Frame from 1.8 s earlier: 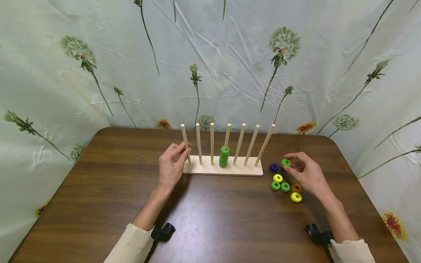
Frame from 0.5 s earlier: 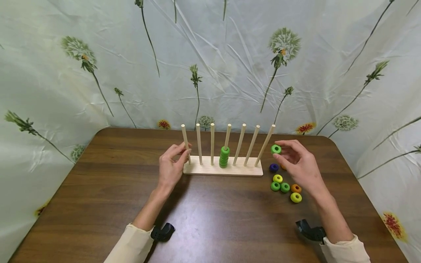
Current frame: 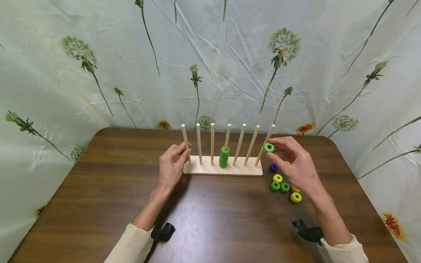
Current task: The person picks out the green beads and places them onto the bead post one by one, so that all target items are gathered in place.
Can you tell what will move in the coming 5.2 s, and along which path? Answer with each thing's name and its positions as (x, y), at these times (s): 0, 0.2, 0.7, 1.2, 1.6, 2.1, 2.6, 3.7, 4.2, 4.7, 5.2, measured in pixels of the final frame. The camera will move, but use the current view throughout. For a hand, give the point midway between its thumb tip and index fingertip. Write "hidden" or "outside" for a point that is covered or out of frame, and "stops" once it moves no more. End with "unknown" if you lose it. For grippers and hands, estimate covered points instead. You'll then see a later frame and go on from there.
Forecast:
green wooden bead: (268, 148) (264, 147) (252, 142) (243, 138) (241, 133) (236, 129) (234, 125) (226, 146) stops
right hand: (267, 149) (263, 148) (253, 144) (243, 140) (241, 136) (236, 131) (233, 127) (234, 130) (247, 142) (261, 153) (265, 162)

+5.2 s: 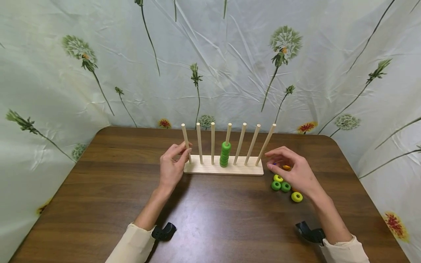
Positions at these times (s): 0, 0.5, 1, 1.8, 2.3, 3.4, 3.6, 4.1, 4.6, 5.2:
green wooden bead: (276, 186) (276, 186) (276, 186) (276, 186) (275, 179) (271, 157) (270, 157) (265, 155) (259, 153) (252, 148)
right hand: (266, 162) (271, 177) (272, 186) (274, 187) (273, 178) (269, 160) (267, 159) (264, 157) (258, 156) (250, 150)

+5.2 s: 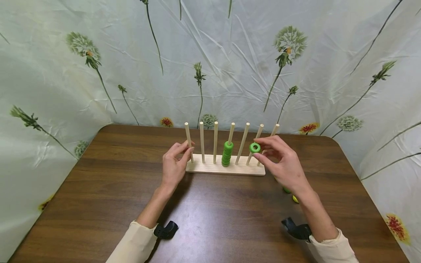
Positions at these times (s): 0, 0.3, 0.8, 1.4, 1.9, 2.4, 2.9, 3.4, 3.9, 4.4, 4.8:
green wooden bead: (255, 148) (253, 141) (247, 134) (240, 127) (235, 123) (230, 140) stops
right hand: (253, 150) (252, 143) (247, 137) (239, 130) (234, 127) (234, 127) (247, 134) (256, 144) (265, 149) (272, 156) (278, 163)

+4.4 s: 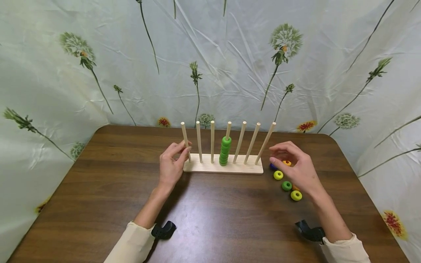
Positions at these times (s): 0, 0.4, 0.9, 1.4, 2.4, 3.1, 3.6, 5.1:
green wooden bead: (286, 186) (286, 186) (286, 186) (286, 186) (286, 186) (287, 169) (287, 159) (265, 140)
right hand: (269, 155) (275, 162) (279, 170) (283, 179) (283, 188) (285, 170) (284, 160) (265, 142)

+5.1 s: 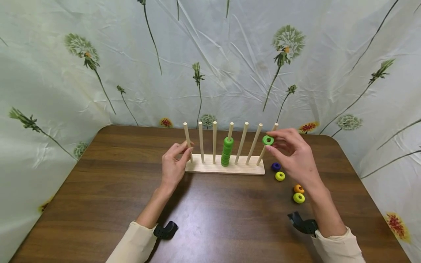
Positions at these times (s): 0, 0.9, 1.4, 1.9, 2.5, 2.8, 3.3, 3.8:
green wooden bead: (268, 140) (251, 134) (243, 132) (237, 126) (233, 123) (232, 123) (229, 136) (229, 136)
right hand: (267, 143) (251, 137) (243, 134) (237, 129) (232, 125) (230, 125) (237, 129) (256, 137)

